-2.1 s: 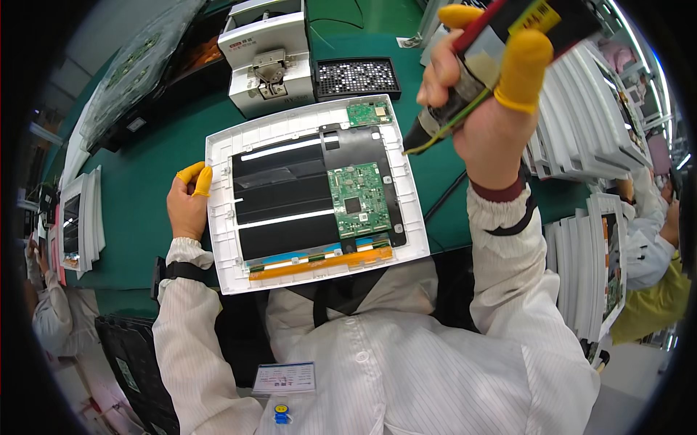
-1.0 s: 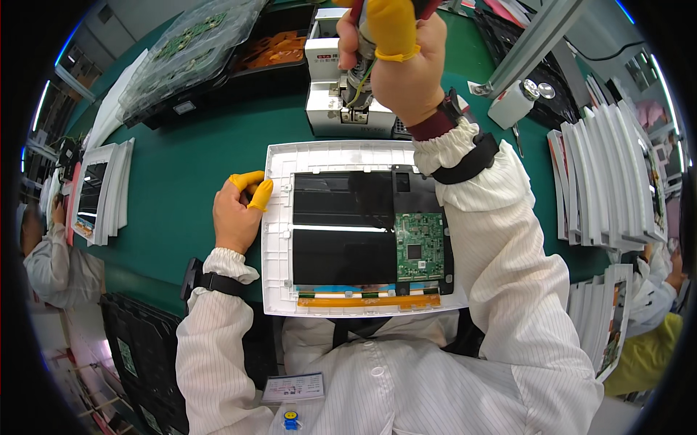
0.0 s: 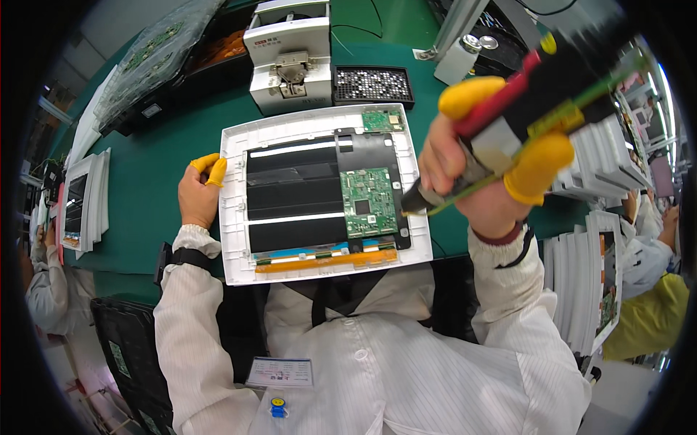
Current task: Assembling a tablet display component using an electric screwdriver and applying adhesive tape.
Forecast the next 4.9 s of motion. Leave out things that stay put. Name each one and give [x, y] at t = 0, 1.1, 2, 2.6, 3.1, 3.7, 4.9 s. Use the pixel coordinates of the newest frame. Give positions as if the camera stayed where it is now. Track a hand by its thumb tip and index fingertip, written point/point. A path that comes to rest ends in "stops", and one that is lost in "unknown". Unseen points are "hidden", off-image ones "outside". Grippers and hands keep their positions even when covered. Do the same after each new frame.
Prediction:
red and black electric screwdriver: [517, 122] [516, 210] [500, 207] [501, 235] [497, 195] [504, 222] [514, 186]
right hand: [558, 137]/[440, 95] [498, 253]/[425, 201] [562, 246]/[443, 158] [551, 261]/[447, 214] [558, 231]/[449, 146] [554, 269]/[453, 191] [586, 218]/[474, 131]

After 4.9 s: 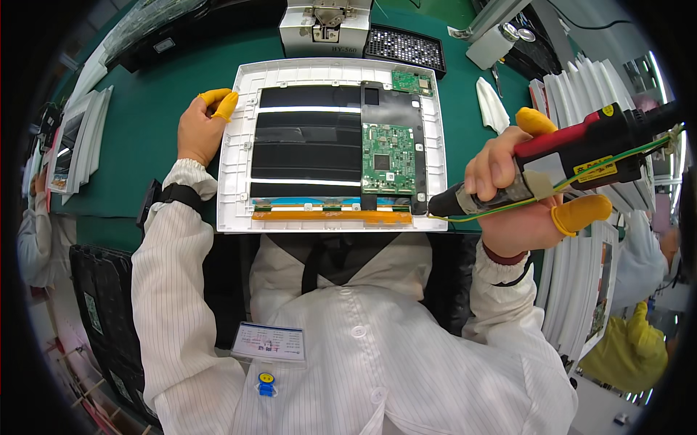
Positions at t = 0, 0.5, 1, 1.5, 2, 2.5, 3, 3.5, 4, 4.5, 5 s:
red and black electric screwdriver: [553, 163] [545, 162] [543, 172] [570, 144] [548, 20] outside outside outside [527, 27] [590, 126] [582, 155]
left hand: [224, 108]/[222, 96] [222, 108]/[223, 95] [224, 108]/[222, 96] [224, 108]/[222, 97] [223, 110]/[223, 97] [234, 110]/[228, 105] [236, 111]/[229, 106] [235, 110]/[230, 105] [223, 107]/[222, 95] [335, 226]/[338, 191] [348, 207]/[351, 184]
right hand: [613, 210]/[522, 101] [606, 202]/[511, 101] [604, 222]/[507, 111] [624, 208]/[534, 83] unknown

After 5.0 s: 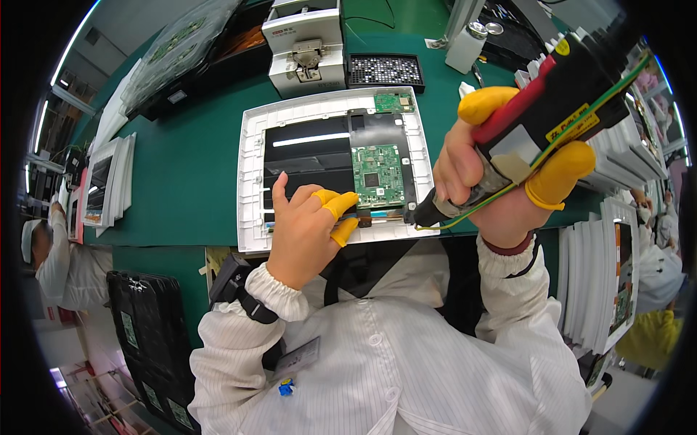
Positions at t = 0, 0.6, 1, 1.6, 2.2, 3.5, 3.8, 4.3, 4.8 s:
red and black electric screwdriver: [523, 130] [454, 132] [425, 122] [401, 133] [389, 145] [398, 131] [369, 130] [368, 127] [365, 135]
left hand: [349, 223]/[349, 203] [355, 223]/[360, 210] [349, 227]/[356, 209] [345, 230]/[350, 210] [348, 230]/[352, 216] [340, 226]/[347, 213] [338, 227]/[349, 209] [333, 224]/[344, 212] [331, 223]/[337, 216]
right hand: [605, 161]/[450, 96] [463, 153]/[388, 129] [403, 164]/[359, 138] [393, 201]/[336, 141] [349, 236]/[331, 162] [343, 206]/[338, 144] [348, 201]/[335, 137] [363, 191]/[343, 160] [365, 204]/[350, 152]

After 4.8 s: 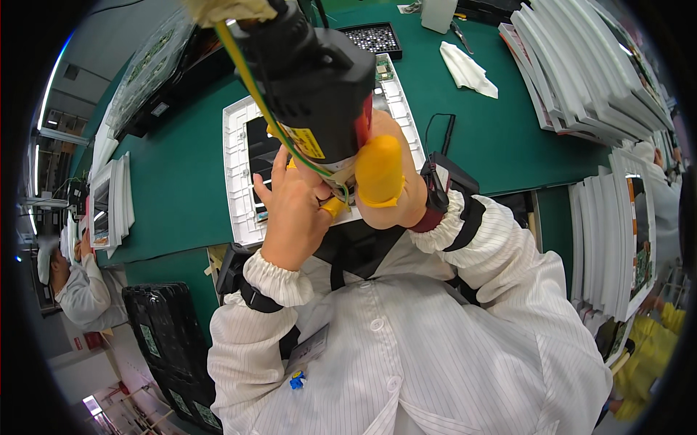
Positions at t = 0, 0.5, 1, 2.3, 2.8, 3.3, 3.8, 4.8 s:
red and black electric screwdriver: [318, 107] [311, 118] [288, 109] [508, 52] [521, 54] [510, 59] [483, 49] [484, 95]
left hand: [326, 205]/[330, 197] [324, 202]/[327, 200] [320, 206]/[325, 190] [338, 201]/[339, 181] [360, 227]/[364, 192] [384, 234]/[392, 200] [382, 233]/[384, 213] [388, 227]/[384, 220]
right hand: [325, 178]/[311, 127] [322, 205]/[311, 136] [318, 161]/[306, 128] [596, 36]/[444, 12] [591, 60]/[463, 30] [591, 91]/[456, 43] [559, 63]/[425, 42] [578, 131]/[410, 70]

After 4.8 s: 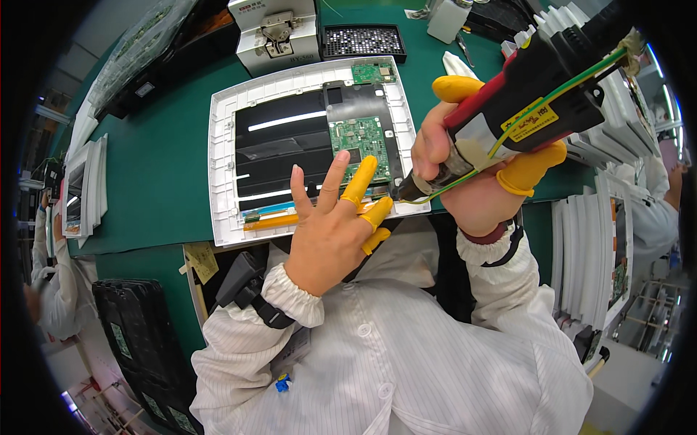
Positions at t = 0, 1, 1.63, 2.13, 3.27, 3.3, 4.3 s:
red and black electric screwdriver: [506, 114] [499, 123] [492, 123] [542, 90] [518, 73] [518, 74] [498, 46]
left hand: [377, 233]/[373, 226] [375, 230]/[373, 220] [370, 232]/[371, 217] [376, 234]/[381, 200] [369, 239]/[371, 218] [369, 239]/[372, 217] [363, 241]/[377, 208]
right hand: [586, 160]/[435, 78] [562, 173]/[393, 100] [534, 185]/[391, 116] [557, 99]/[489, 63] [567, 78]/[482, 34] [558, 77]/[482, 37] [489, 51]/[470, 46]

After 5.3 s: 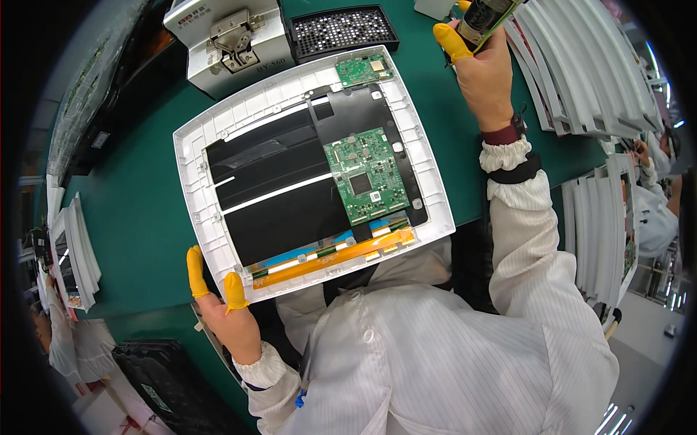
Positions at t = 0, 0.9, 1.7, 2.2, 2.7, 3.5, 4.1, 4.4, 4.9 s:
red and black electric screwdriver: [490, 13] [492, 2] [597, 93] [587, 155] [550, 154] [546, 168] [552, 167] [545, 174] [552, 176]
left hand: [230, 272]/[196, 253] [231, 264]/[201, 246] [229, 261]/[202, 243] stops
right hand: [435, 30]/[453, 17] [474, 33]/[461, 10] [654, 166]/[488, 59] [642, 208]/[478, 77] [614, 190]/[472, 124] [608, 217]/[468, 131] [613, 222]/[463, 114] [594, 239]/[456, 133] [571, 224]/[451, 133]

